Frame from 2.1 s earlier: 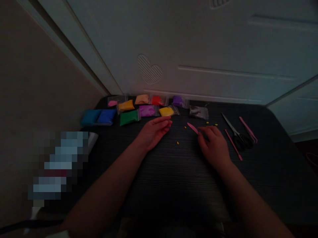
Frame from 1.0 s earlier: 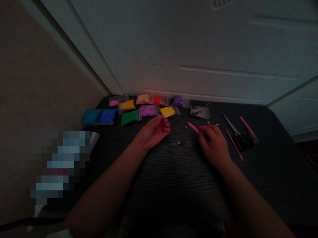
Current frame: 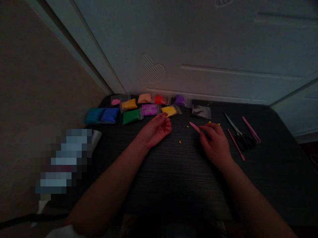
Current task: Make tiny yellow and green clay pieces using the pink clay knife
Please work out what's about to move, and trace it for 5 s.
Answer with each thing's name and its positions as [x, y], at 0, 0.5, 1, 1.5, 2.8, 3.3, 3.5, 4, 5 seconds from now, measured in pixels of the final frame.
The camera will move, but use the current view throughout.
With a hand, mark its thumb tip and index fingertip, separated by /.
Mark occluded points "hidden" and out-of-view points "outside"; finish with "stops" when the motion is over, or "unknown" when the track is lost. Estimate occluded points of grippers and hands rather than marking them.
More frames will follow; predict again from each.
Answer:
left hand: [165, 117]/[167, 114] [167, 119]/[168, 116] [177, 126]/[178, 125] [180, 131]/[186, 129] [184, 132]/[182, 125] [176, 126]/[174, 119] [176, 126]/[173, 118] [171, 121]/[169, 114] [173, 135]/[177, 124]
right hand: [202, 134]/[199, 128] [202, 134]/[199, 128] [201, 134]/[198, 128] [202, 135]/[198, 128] [195, 141]/[194, 136] stops

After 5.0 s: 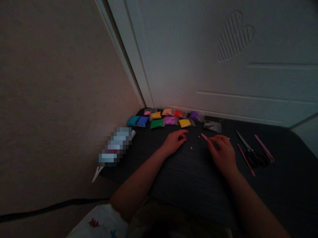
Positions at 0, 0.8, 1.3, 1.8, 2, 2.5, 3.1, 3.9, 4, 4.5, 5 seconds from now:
bag of green clay: [157, 124] [157, 124] [160, 119] [186, 96] [188, 111] [195, 120] [199, 106] [199, 107] [200, 108] [200, 108] [206, 96]
left hand: [186, 140]/[190, 132] [174, 130]/[174, 122] [162, 120]/[161, 117] [181, 79]/[185, 80] [187, 93]/[190, 102] [194, 107]/[200, 105] [187, 101]/[188, 97] [199, 116]/[197, 115] [198, 117]/[198, 113] [197, 113]/[195, 120] [197, 110]/[204, 110]
right hand: [210, 143]/[208, 139] [211, 142]/[208, 139] [211, 142]/[208, 139] [219, 119]/[212, 117] [224, 103]/[214, 100] [207, 119]/[204, 125] [204, 117]/[206, 123] [203, 120]/[202, 121] [202, 120]/[202, 122] [201, 122]/[200, 125] [207, 117]/[202, 114]

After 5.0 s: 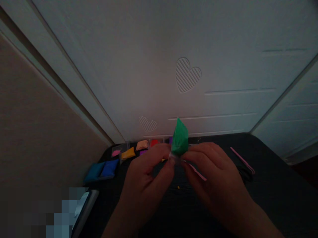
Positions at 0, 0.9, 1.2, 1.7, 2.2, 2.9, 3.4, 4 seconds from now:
bag of green clay: [179, 139] [176, 149] [179, 154] [185, 162] [189, 159] [182, 157] [182, 158] [183, 159]
left hand: [173, 162]/[182, 158] [177, 163]/[176, 167] [181, 164]/[180, 138] [186, 170]/[184, 142] [182, 165]/[191, 145] [184, 164]/[184, 142] [183, 165]/[184, 142] [184, 167]/[186, 144]
right hand: [188, 167]/[181, 164] [192, 155]/[191, 155] [192, 157]/[191, 158] [203, 168]/[198, 163] [196, 167]/[187, 157] [217, 159]/[211, 155] [200, 168]/[195, 160] [196, 167]/[189, 164]

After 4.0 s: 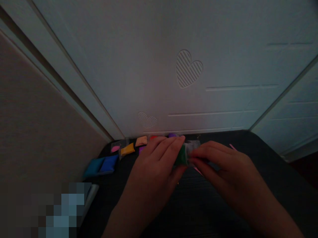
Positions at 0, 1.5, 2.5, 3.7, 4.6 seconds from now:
bag of green clay: [183, 155] [189, 165] [189, 157] [140, 139] [123, 131]
left hand: [184, 163]/[186, 139] [186, 169]/[191, 145] [185, 163]/[191, 141] [152, 149]/[139, 123] [135, 135]/[123, 117]
right hand: [195, 162]/[188, 160] [205, 171]/[197, 167] [197, 161]/[192, 158] [202, 147]/[200, 137] [182, 154]/[178, 150]

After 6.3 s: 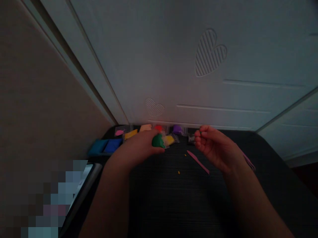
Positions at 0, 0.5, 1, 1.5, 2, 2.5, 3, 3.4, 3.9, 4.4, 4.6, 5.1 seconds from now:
bag of green clay: [158, 141] [150, 154] hidden hidden hidden hidden hidden [148, 156] stops
tiny green clay piece: [201, 133] [201, 132] [198, 135] [194, 139] [192, 138] [191, 140] [193, 136] hidden hidden hidden hidden hidden
left hand: [163, 150]/[162, 134] [161, 146]/[160, 136] [185, 138]/[188, 134] [185, 146]/[195, 142] [187, 141]/[190, 137] [188, 143]/[192, 142] [188, 139]/[192, 136] [190, 139]/[193, 138] [187, 136]/[187, 135] [193, 137]/[193, 136] [193, 151]/[195, 151] [184, 162]/[186, 161]
right hand: [202, 134]/[201, 130] [203, 134]/[203, 129] [200, 136]/[199, 130] [197, 139]/[196, 136] [195, 138]/[193, 132] [193, 141]/[187, 132] [196, 137]/[190, 126] [197, 136]/[191, 126] [198, 145]/[192, 127] [209, 146]/[205, 133] [199, 157]/[192, 148] [188, 165]/[184, 160]

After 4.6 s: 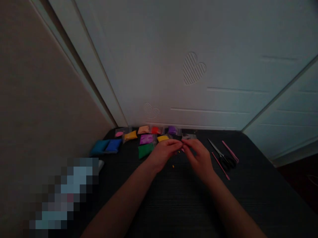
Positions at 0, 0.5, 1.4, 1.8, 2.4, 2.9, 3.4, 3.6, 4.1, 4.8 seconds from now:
bag of green clay: [146, 151] [146, 151] [150, 148] [152, 148] [169, 162] [169, 163] [168, 166] [168, 163] [144, 148] [133, 146]
left hand: [182, 144]/[184, 145] [176, 155]/[178, 155] [155, 148]/[155, 142] [150, 140]/[153, 138] [171, 151]/[172, 151] [170, 155]/[170, 154] [170, 154]/[172, 156] [168, 151]/[170, 154] [140, 144]/[140, 142] [139, 155]/[142, 148]
right hand: [186, 149]/[181, 141] [179, 157]/[176, 153] [177, 160]/[174, 158] [183, 159]/[177, 153] [179, 156]/[178, 152] [178, 158]/[178, 161] [176, 158]/[175, 160] [175, 157]/[179, 161] [180, 151]/[183, 158] [189, 150]/[187, 156]

